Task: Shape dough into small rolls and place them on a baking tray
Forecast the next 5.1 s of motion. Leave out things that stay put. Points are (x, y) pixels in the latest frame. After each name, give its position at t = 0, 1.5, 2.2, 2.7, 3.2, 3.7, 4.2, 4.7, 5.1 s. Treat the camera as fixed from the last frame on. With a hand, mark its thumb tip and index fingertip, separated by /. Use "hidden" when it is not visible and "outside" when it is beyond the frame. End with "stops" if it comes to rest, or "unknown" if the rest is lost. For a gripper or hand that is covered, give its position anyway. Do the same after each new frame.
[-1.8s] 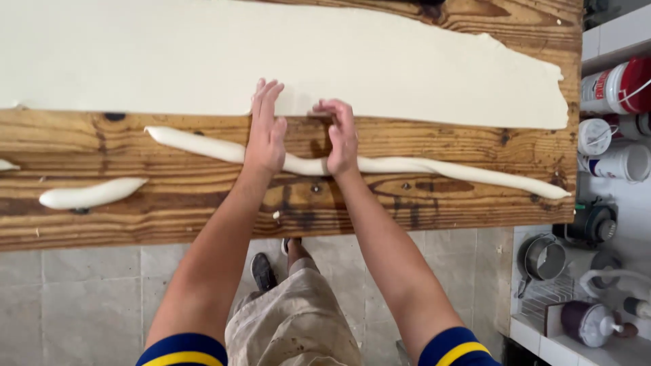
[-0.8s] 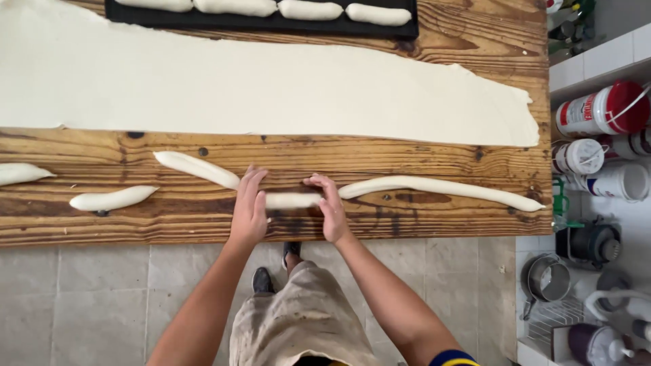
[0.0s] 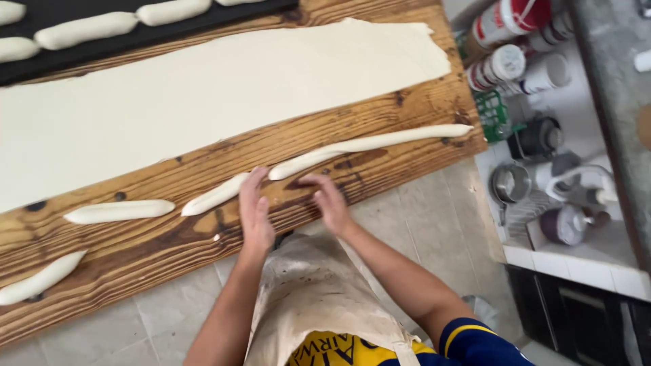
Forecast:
long dough rope: (368, 142) (383, 144) (384, 155) (376, 134) (379, 140) (379, 140) (374, 127) (375, 134) (417, 128)
left hand: (263, 200)/(267, 173) (372, 135)/(364, 112) (374, 156)/(365, 134) (353, 106)/(350, 86) (360, 129)/(356, 106) (361, 137)/(357, 118) (357, 106)/(348, 88) (352, 117)/(344, 100) (377, 163)/(367, 139)
right hand: (314, 190)/(301, 178) (395, 127)/(379, 115) (401, 143)/(388, 126) (390, 99)/(381, 83) (395, 121)/(387, 101) (401, 121)/(390, 104) (386, 103)/(378, 88) (381, 110)/(374, 94) (400, 142)/(388, 130)

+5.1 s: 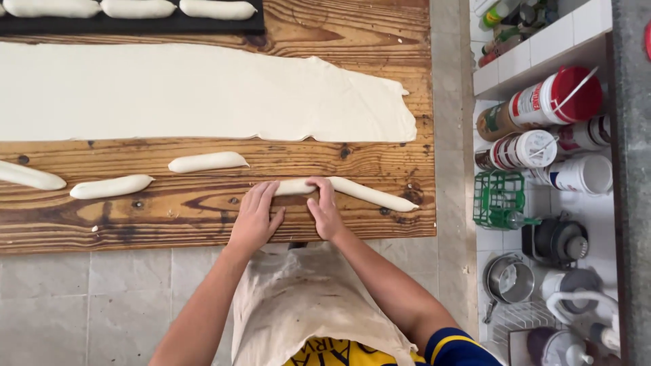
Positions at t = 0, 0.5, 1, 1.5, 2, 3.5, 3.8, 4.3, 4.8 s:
long dough rope: (341, 186) (344, 189) (370, 199) (376, 209) (382, 209) (356, 197) (354, 183) (362, 197) (351, 180)
left hand: (286, 208)/(279, 180) (267, 194)/(266, 174) (341, 199)/(348, 182) (346, 220)/(349, 203) (357, 202)/(359, 189) (347, 207)/(337, 189) (346, 208)/(333, 188) (344, 207)/(335, 189) (340, 208)/(336, 190)
right hand: (311, 195)/(308, 179) (301, 188)/(302, 172) (387, 210)/(392, 194) (400, 213)/(402, 197) (410, 188)/(396, 173) (377, 173)/(365, 170) (376, 140)/(364, 139) (392, 166)/(381, 158) (384, 136)/(385, 124)

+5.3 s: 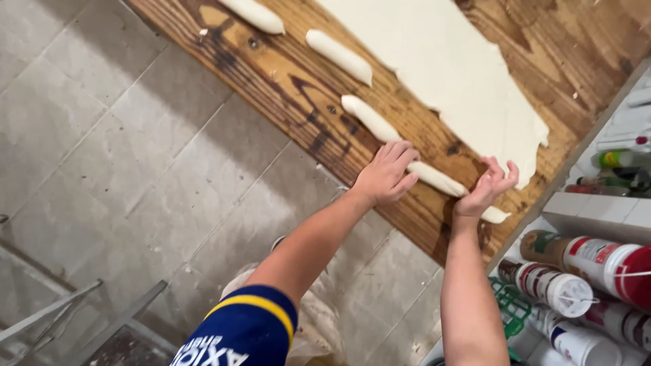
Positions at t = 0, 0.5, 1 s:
right hand: (486, 173)/(507, 159) (506, 183)/(500, 162) (496, 160)/(500, 146)

